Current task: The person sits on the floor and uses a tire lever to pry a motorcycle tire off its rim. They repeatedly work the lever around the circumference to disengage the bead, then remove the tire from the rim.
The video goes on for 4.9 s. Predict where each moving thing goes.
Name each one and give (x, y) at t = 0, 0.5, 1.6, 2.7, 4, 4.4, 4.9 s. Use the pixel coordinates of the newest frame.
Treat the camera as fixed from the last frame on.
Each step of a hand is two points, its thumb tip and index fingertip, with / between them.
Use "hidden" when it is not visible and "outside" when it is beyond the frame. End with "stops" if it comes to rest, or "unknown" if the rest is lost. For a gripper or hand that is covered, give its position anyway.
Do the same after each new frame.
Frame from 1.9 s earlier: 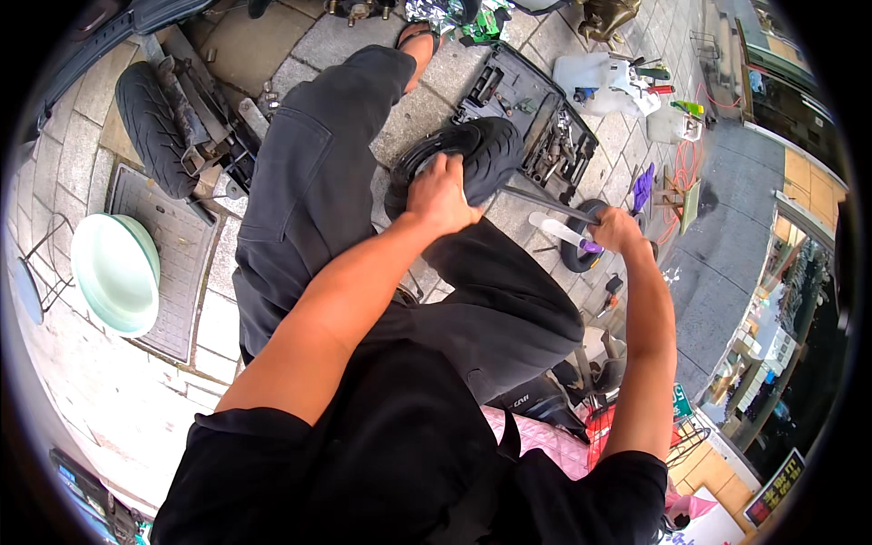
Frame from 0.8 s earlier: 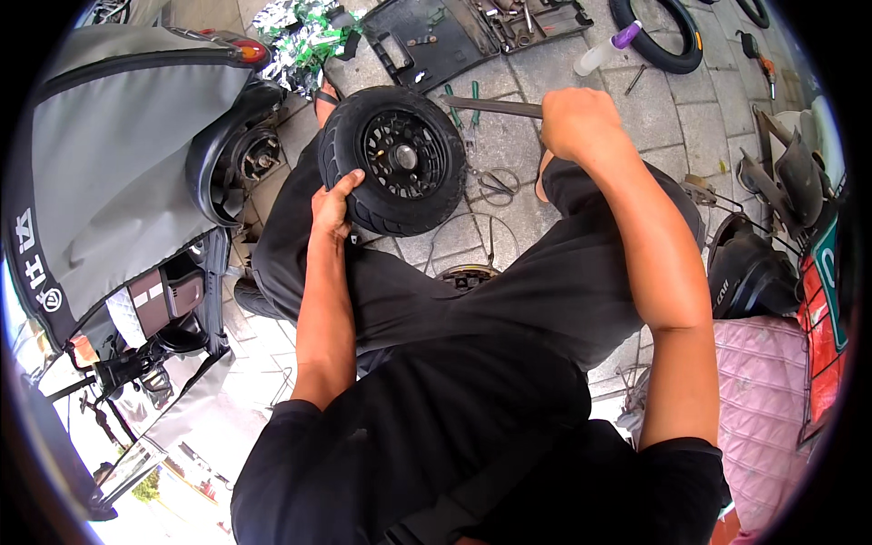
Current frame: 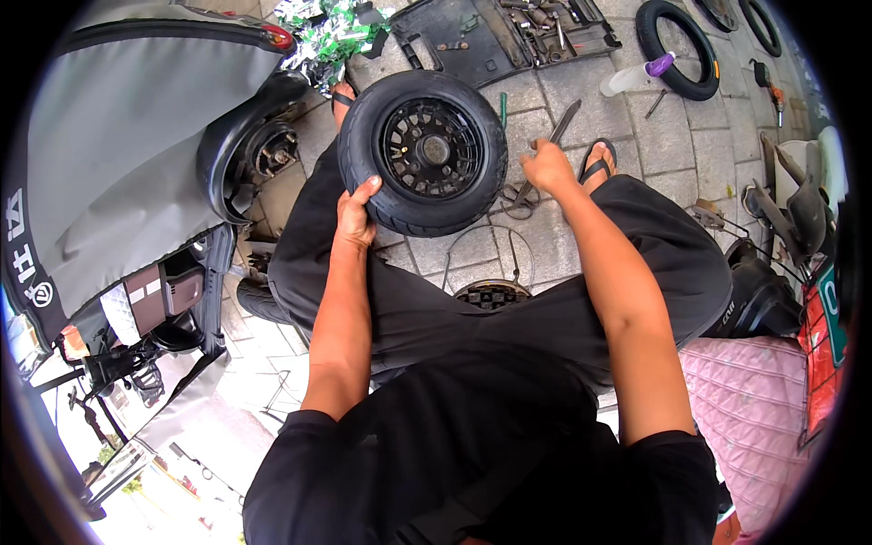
small black tire on black rim: (424, 153) (430, 180) (460, 183) (477, 181) (444, 175) (432, 159) (427, 171)
flat steel tire lever: (552, 143) (569, 133) stops
left hand: (375, 180)/(379, 169) (422, 210)/(409, 167) (440, 225)/(421, 180) (453, 222)/(437, 173) (444, 205)/(412, 161) (408, 152)/(380, 152) (392, 191)/(359, 185)
right hand: (523, 158)/(535, 148) (463, 179)/(412, 139) (466, 207)/(439, 175) (466, 209)/(441, 169) (496, 184)/(484, 137) (530, 181)/(531, 164) (505, 188)/(502, 169)

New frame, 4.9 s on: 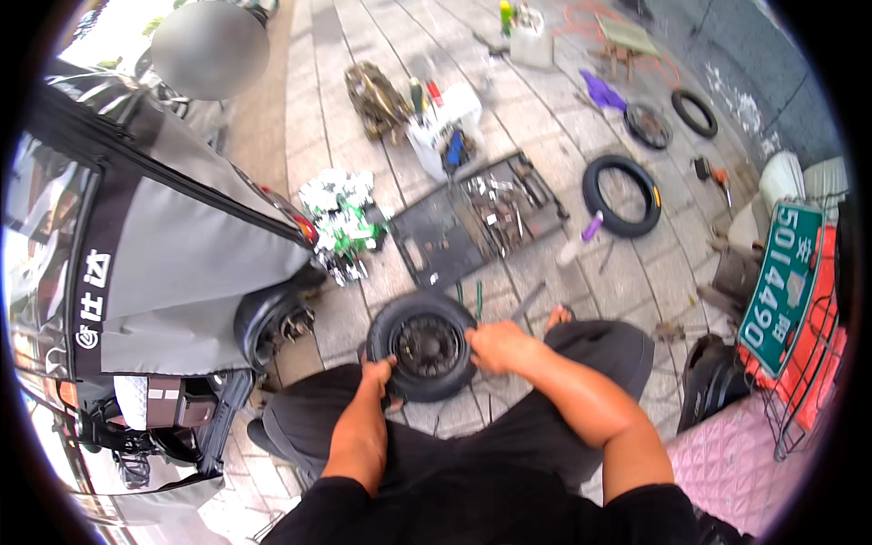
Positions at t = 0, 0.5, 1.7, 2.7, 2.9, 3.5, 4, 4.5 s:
white cut-open plastic jug of tools: (531, 44) (531, 44) (531, 44) (528, 47) (529, 53) (522, 69) (507, 74) (535, 45)
left hand: (394, 361)/(367, 354) (452, 318)/(442, 273) (611, 169)/(590, 161) (548, 73)/(545, 67) (535, 75)/(536, 76) (526, 82)/(523, 82) (522, 90)/(511, 92) (543, 55)/(536, 59)
right hand: (478, 357)/(477, 343) (467, 348)/(472, 326) (665, 140)/(660, 154) (660, 178)/(669, 213) (662, 161)/(671, 191) (661, 154)/(670, 183) (637, 161)/(644, 192) (616, 163)/(621, 195)

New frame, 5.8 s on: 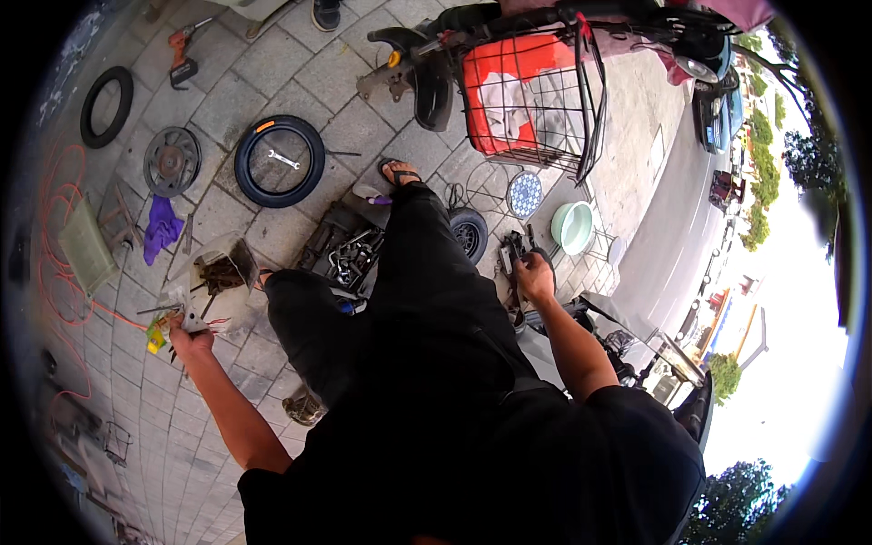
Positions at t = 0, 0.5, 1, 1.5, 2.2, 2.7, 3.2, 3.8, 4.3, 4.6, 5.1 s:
white cut-open plastic jug of tools: (218, 283) (247, 219) (343, 215) (409, 306) (455, 304) (418, 312) (422, 304) (409, 298) (416, 308) (417, 309) (408, 309)
left hand: (179, 314)/(182, 303) (190, 278)/(189, 253) (309, 281)/(289, 274) (418, 303)/(405, 303) (462, 304)/(457, 303) (428, 312)/(422, 311) (432, 307)/(423, 321) (410, 317)/(404, 322) (415, 311)/(406, 324) (419, 316)/(418, 319) (417, 326)/(412, 324)
right hand: (519, 262)/(526, 258) (572, 127)/(571, 120) (576, 122)/(560, 125) (587, 136)/(580, 146) (601, 200)/(605, 197) (487, 241)/(484, 244) (473, 234)/(468, 231) (464, 250)/(455, 251) (474, 238)/(465, 238) stops

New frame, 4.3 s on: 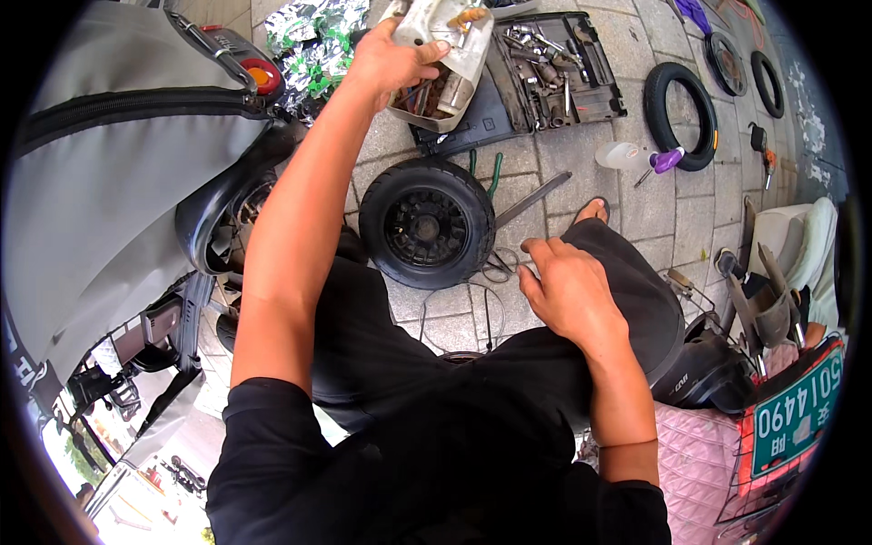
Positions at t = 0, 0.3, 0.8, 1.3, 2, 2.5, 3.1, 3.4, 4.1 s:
white cut-open plastic jug of tools: (436, 61) (427, 62) (439, 50) (374, 20) (422, 31) (421, 56) (473, 58) (444, 37) (417, 36)
left hand: (450, 48)/(414, 27) (430, 48)/(397, 54) (411, 30)/(398, 39) (401, 42)/(365, 10) (486, 112)/(483, 72) (515, 131)/(507, 106) (489, 278)/(491, 242) (490, 273)/(502, 240) (469, 271)/(479, 239)
right hand: (529, 271)/(535, 252) (515, 269)/(525, 255) (514, 272)/(524, 257) (517, 279)/(528, 264) (467, 104)/(468, 67) (355, 26)/outside outside outside (402, 4)/outside

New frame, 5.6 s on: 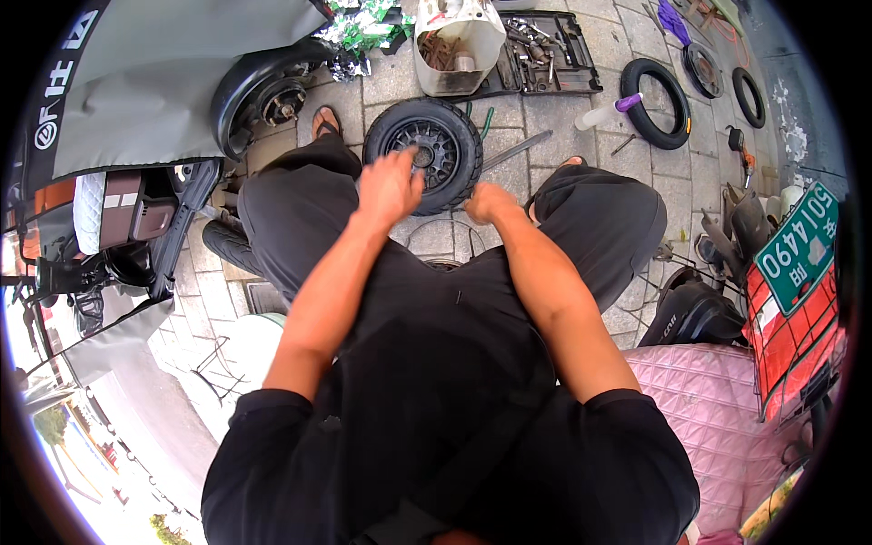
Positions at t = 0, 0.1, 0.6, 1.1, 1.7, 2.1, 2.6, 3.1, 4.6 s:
small black tire on black rim: (424, 155) (424, 155) (424, 164) (425, 175) (398, 158) (415, 181) (421, 190) (404, 181) (413, 159)
left hand: (420, 177)/(414, 152) (439, 238)/(430, 208) (382, 155)/(360, 151) (391, 168)/(364, 160) (394, 169)/(378, 129) (407, 207)/(398, 154) (411, 216)/(406, 168) (394, 202)/(387, 171) (393, 186)/(388, 148)
right hand: (468, 209)/(478, 201) (461, 200)/(472, 196) (484, 194)/(495, 194) (475, 171)/(490, 166) (421, 167)/(398, 108) (430, 195)/(415, 155) (436, 202)/(420, 167) (426, 193)/(399, 154) (428, 173)/(397, 133)

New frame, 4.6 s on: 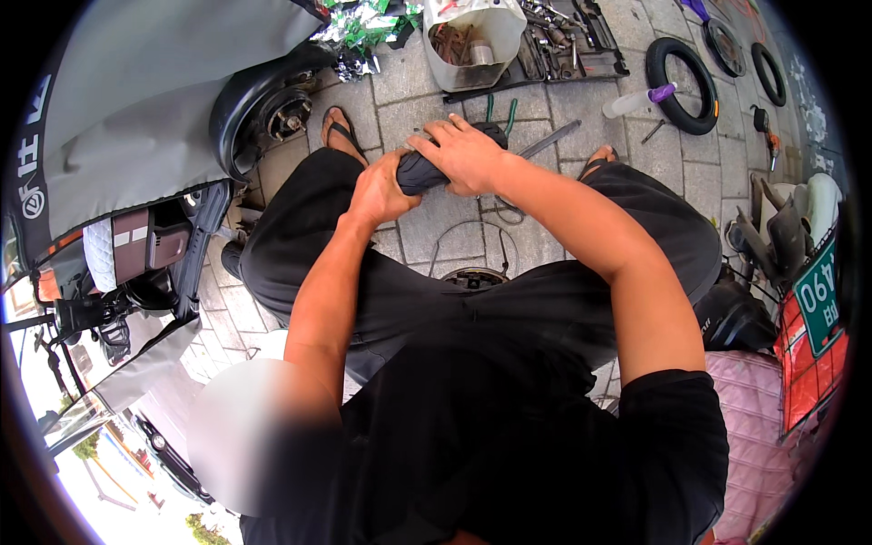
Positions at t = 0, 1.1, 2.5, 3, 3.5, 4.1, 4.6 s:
small black tire on black rim: (436, 161) (445, 158) (438, 148) (438, 144) (434, 141) (428, 143) (420, 146)
rusty pliers: hidden hidden hidden hidden (467, 55) (476, 94) (454, 177)
left hand: (417, 195)/(408, 154) (425, 194)/(408, 158) (414, 186)/(398, 149) (415, 181)/(399, 145) (419, 170)/(402, 138) (424, 153)/(398, 130) (419, 141)/(389, 123)
right hand: (454, 177)/(416, 137) (441, 182)/(423, 155) (441, 59)/(439, 52) (443, 55)/(441, 47) (473, 47)/(476, 45) (486, 72)/(469, 79) (453, 182)/(460, 178)

